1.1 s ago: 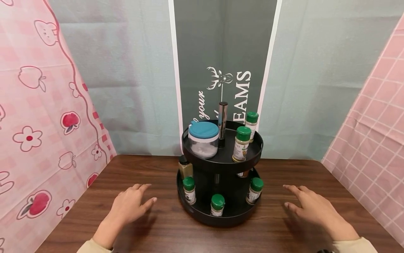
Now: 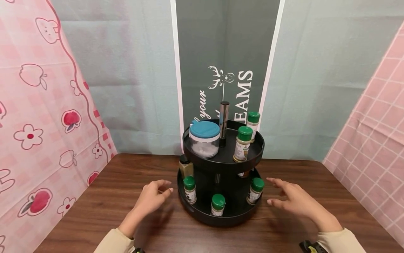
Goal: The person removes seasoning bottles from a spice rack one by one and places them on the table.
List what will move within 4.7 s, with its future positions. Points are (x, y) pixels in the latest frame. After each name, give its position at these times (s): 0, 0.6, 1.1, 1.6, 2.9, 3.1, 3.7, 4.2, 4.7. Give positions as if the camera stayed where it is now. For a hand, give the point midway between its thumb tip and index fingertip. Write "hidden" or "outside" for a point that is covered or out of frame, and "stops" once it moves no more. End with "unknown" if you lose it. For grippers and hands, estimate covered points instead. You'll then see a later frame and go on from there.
small green-capped spice bottle: (255, 191) (255, 191) (255, 191) (255, 191) (255, 189) (256, 187) (256, 186) (256, 185) (262, 183)
left hand: (175, 189) (180, 187) stops
right hand: (272, 191) (263, 189) (259, 190) (257, 188) (258, 185) (258, 182) (258, 180) (258, 179) (264, 178)

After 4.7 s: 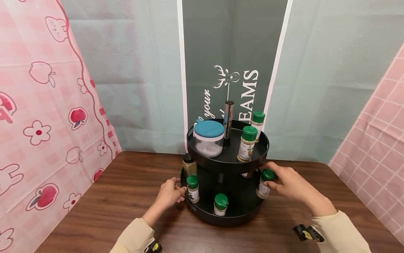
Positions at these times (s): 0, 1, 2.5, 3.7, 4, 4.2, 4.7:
small green-capped spice bottle: (266, 184) (279, 181) (283, 190) stops
right hand: (268, 178) (282, 175) (288, 185) (286, 184) (285, 184) (283, 184) (275, 185)

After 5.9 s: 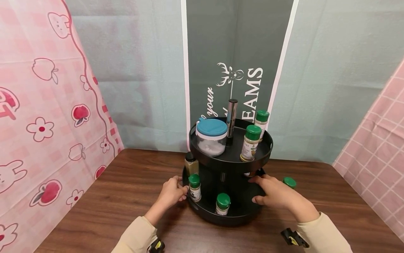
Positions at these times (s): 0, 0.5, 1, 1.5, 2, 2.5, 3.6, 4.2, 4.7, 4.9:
small green-capped spice bottle: (223, 204) (223, 204) (223, 204) (223, 204) (221, 206) (221, 206) (226, 200) (232, 198) (242, 196) (245, 195)
right hand: (255, 193) (247, 194) (239, 198) (229, 202) (222, 206) (222, 207) (227, 197) (234, 194) (243, 190) (247, 190)

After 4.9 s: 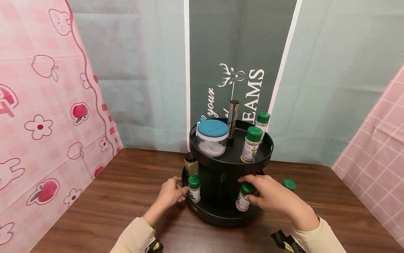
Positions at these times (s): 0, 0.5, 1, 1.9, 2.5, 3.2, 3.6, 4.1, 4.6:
small green-capped spice bottle: (245, 197) (254, 198) (270, 201) (295, 203) (306, 205) (314, 207) (314, 205) (316, 205) (322, 208)
right hand: (247, 191) (257, 194) (273, 196) (297, 200) (307, 201) (314, 200) (315, 199) (314, 197) (311, 192)

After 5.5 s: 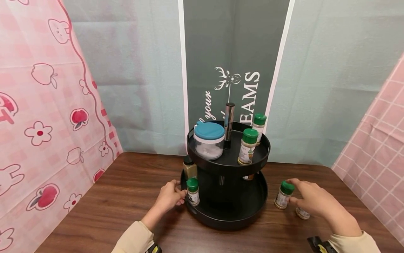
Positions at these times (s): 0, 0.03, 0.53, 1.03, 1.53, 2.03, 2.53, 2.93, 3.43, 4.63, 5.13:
left hand: (187, 189) (187, 189) (187, 189) (187, 189) (187, 189) (187, 189) (187, 189) (187, 189) (187, 189) (188, 189) (196, 188)
right hand: (293, 193) (292, 193) (282, 193) (270, 193) (270, 196) (266, 203) (270, 203) stops

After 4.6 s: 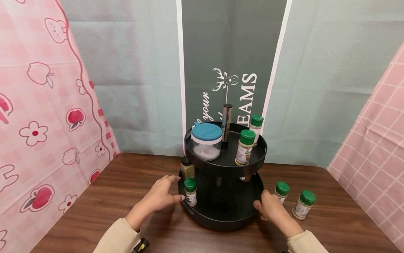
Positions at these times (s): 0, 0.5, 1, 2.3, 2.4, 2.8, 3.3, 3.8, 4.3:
small green-capped spice bottle: (191, 192) (191, 192) (191, 192) (190, 183) (190, 183) (189, 184) (180, 182) (167, 183) (153, 184)
left hand: (185, 190) (193, 188) (199, 188) (198, 179) (198, 179) (197, 179) (188, 176) (175, 176) (161, 179)

